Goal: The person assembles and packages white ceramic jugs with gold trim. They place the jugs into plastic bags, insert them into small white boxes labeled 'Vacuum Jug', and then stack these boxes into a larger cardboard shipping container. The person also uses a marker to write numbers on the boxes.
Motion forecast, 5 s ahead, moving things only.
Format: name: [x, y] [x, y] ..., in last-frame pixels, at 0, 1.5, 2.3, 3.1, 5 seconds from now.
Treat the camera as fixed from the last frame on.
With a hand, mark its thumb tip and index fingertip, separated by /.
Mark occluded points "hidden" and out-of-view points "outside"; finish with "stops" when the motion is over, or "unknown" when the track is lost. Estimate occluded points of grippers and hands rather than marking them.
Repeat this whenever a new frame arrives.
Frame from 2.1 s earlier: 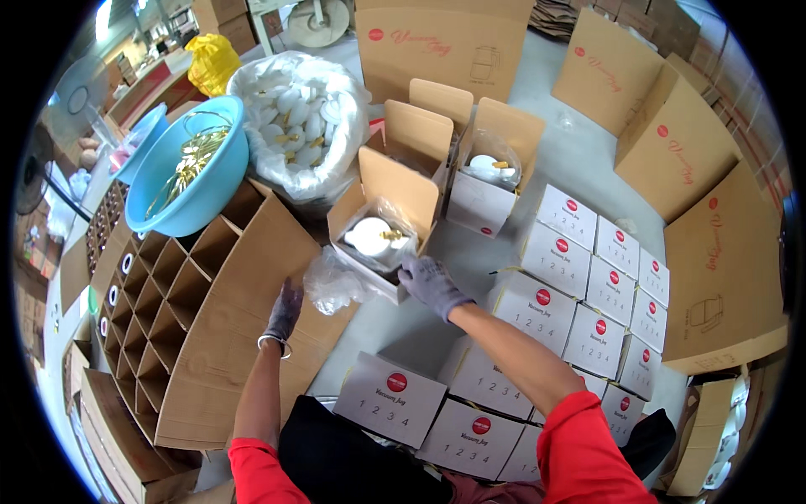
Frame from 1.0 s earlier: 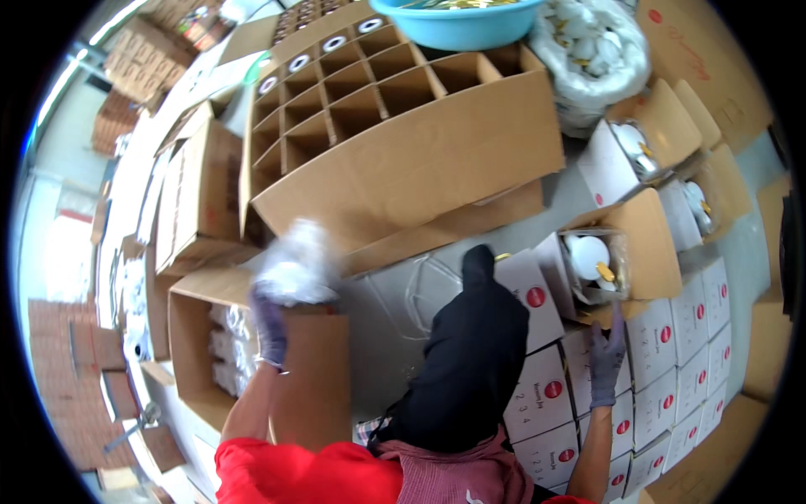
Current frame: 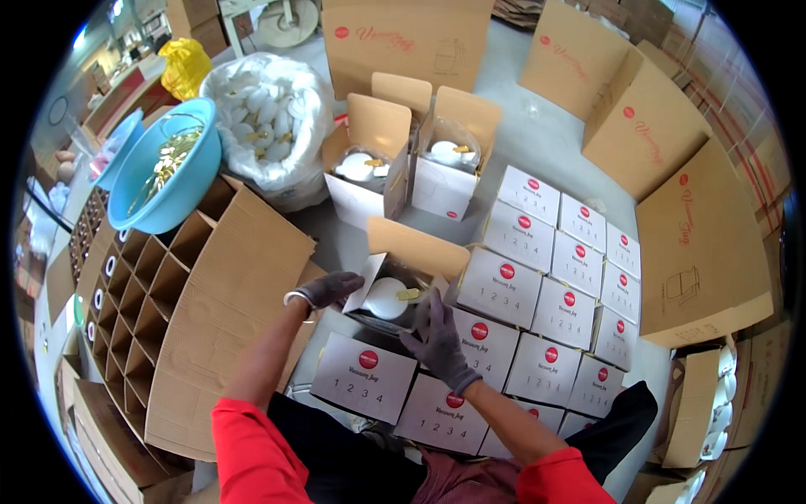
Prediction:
white Vacuum Jug box: [393, 297] [378, 305] [381, 317] stops
white Vacuum Jug box: [365, 174] [365, 174] [365, 174] [395, 235] [395, 251]
white Vacuum Jug box: [450, 164] [450, 164] [450, 164] [450, 164] [432, 170]
left hand: [360, 281]/[360, 286] [358, 336]/[346, 296] [337, 242]/[336, 252] [381, 236]/[361, 211] [369, 258]/[365, 255]
right hand: [404, 336]/[433, 293] [396, 288]/[402, 262] [379, 242]/[389, 219] [402, 275]/[398, 243] [443, 193]/[455, 180]

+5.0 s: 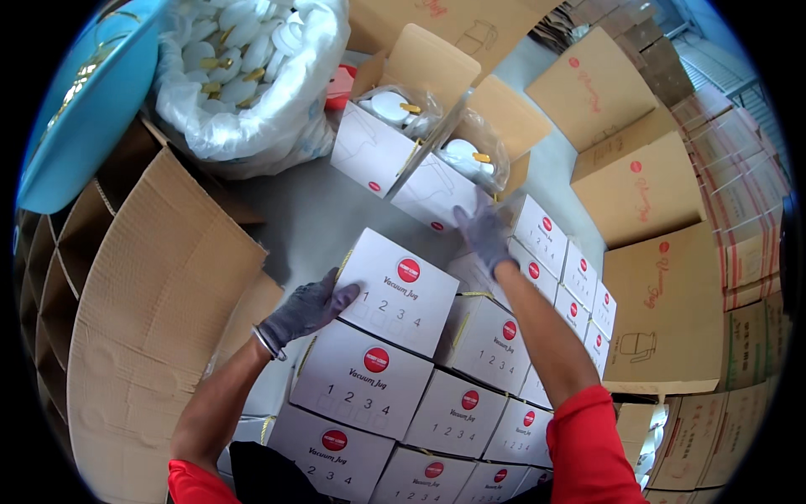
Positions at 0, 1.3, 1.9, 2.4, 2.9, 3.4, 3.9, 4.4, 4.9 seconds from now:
white Vacuum Jug box: [397, 290] [413, 301] stops
white Vacuum Jug box: [453, 179] [456, 227] [461, 221] [451, 226] [447, 224] [453, 232] stops
white Vacuum Jug box: [383, 129] [383, 129] [383, 129] [383, 129] [398, 124] [489, 173] [497, 174] [489, 172] [489, 172]
left hand: [357, 290]/[344, 272] [478, 151]/[456, 109] [452, 241]/[446, 204] [435, 259]/[443, 225] [434, 264]/[429, 224] [422, 137]/[410, 136] [491, 114]/[479, 94] [447, 186]/[452, 159] [454, 209]/[453, 181]
right hand: [460, 212]/[475, 199] [438, 272]/[453, 222] [490, 264]/[486, 247] [477, 279]/[487, 259] [427, 152]/[434, 143] [505, 208]/[504, 196] [462, 199]/[466, 181] [504, 209]/[511, 193] [485, 216]/[495, 199]

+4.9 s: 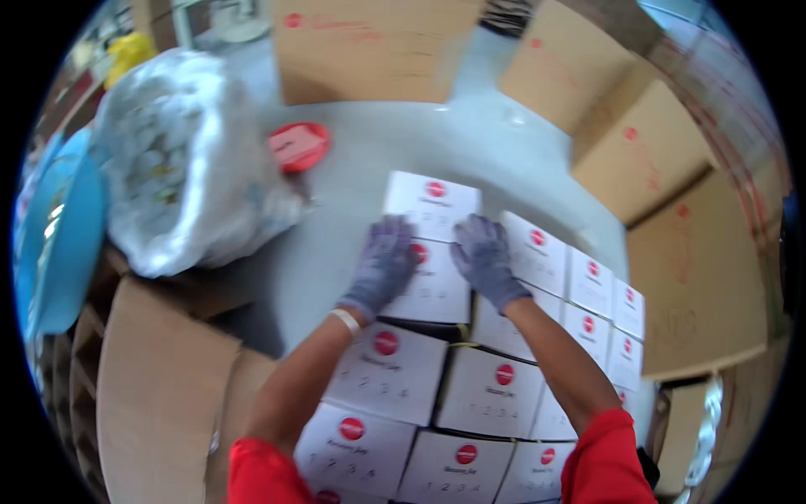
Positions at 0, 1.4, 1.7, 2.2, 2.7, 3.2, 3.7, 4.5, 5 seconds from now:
large blue basin of gold rings: [58, 233] [42, 336] [63, 362] [49, 353] [44, 343] [45, 343] [47, 343] [78, 325] [62, 332]
left hand: [411, 254]/[403, 223] [94, 445]/[72, 436] [153, 492]/[124, 482] unknown
right hand: [449, 250]/[456, 227] [388, 406]/[390, 356] [390, 392]/[377, 363] [375, 420]/[371, 372] [339, 424]/[353, 364] [120, 450]/[83, 406] [117, 448]/[92, 407] [176, 449]/[164, 418] [134, 447]/[111, 406]

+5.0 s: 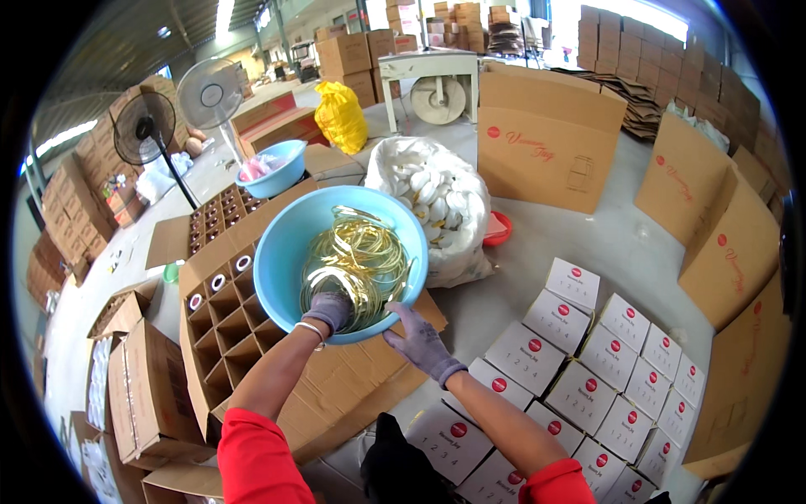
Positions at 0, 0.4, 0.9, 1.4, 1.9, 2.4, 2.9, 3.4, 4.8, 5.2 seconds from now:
large blue basin of gold rings: [340, 265] [328, 263] [329, 251] stops
white marker pen: hidden hidden [394, 347] [576, 441] [456, 443] [435, 447] [479, 408] [525, 364] [566, 294] [613, 316]
black marker cap: hidden hidden hidden [543, 436] [514, 364] [478, 356] [488, 362] hidden hidden hidden
left hand: [343, 308]/[341, 306] [306, 290]/[305, 286] [399, 348]/[400, 341] [534, 450]/[549, 429] [509, 375]/[516, 381] [483, 366]/[489, 372] [494, 373]/[494, 374] [496, 450]/[497, 437] [478, 483]/[477, 480] [479, 480]/[479, 477]
right hand: [385, 333]/[389, 307] [362, 322]/[370, 279] [413, 363]/[420, 337] [568, 438]/[561, 432] [456, 442]/[450, 438] [425, 446]/[428, 441] [471, 404]/[472, 404] [514, 360]/[512, 366] [558, 287]/[559, 286] [606, 308]/[606, 306]

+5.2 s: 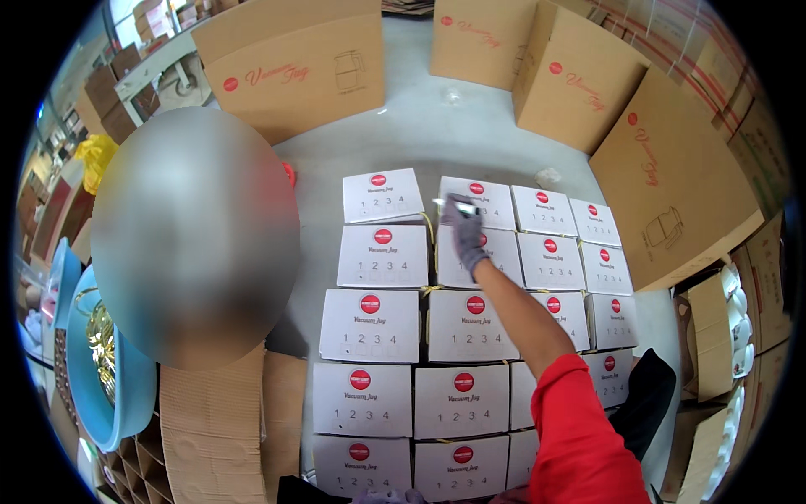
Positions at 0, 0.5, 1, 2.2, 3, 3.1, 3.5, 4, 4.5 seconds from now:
white marker pen: [457, 205] [484, 219] [487, 265] [467, 425] [537, 469] [546, 466] [553, 458] [559, 401] [558, 338]
black marker cap: hidden hidden [414, 483] [387, 446] [392, 445] [398, 443] [415, 436] hidden hidden
left hand: outside outside/[412, 498] [413, 493]/[399, 491] [389, 459]/[379, 455] [396, 456]/[381, 454] [401, 454]/[386, 452] [416, 446]/[401, 441] [488, 445]/[494, 431] [490, 440]/[496, 429]
right hand: [443, 202]/[441, 199] [476, 215]/[474, 217] [472, 266]/[471, 269] [455, 430]/[454, 421] [517, 477]/[512, 473] [534, 471]/[529, 468] [543, 458]/[540, 456] [550, 400]/[546, 400] [549, 336]/[546, 339]

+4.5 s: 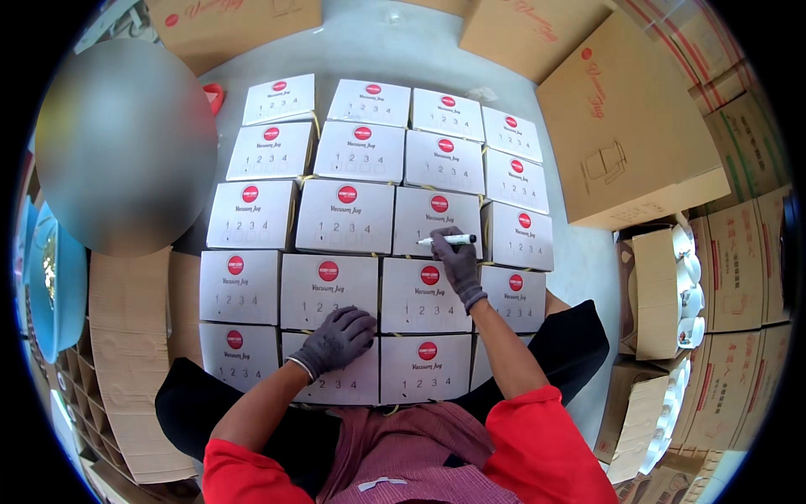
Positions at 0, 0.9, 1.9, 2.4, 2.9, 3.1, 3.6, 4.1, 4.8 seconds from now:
white marker pen: [447, 239] [464, 169] [525, 152] [533, 205] [541, 262] [532, 261] [530, 318] [528, 345] [500, 366]
black marker cap: hidden hidden hidden hidden hidden hidden [395, 321] [411, 343] [431, 364]
left hand: [367, 343]/[372, 330] [367, 345]/[371, 335] [361, 349]/[368, 338] [363, 344]/[369, 334] [359, 341]/[368, 330] [362, 340]/[371, 328] [396, 333]/[400, 315] [410, 356]/[411, 342] [430, 378]/[436, 366]
right hand: [436, 236]/[434, 239] [454, 161]/[450, 164] [515, 145]/[513, 149] [527, 196]/[523, 197] [537, 252]/[530, 252] [528, 254]/[523, 254] [526, 311]/[521, 314] [520, 339]/[516, 344] [496, 361]/[484, 364]

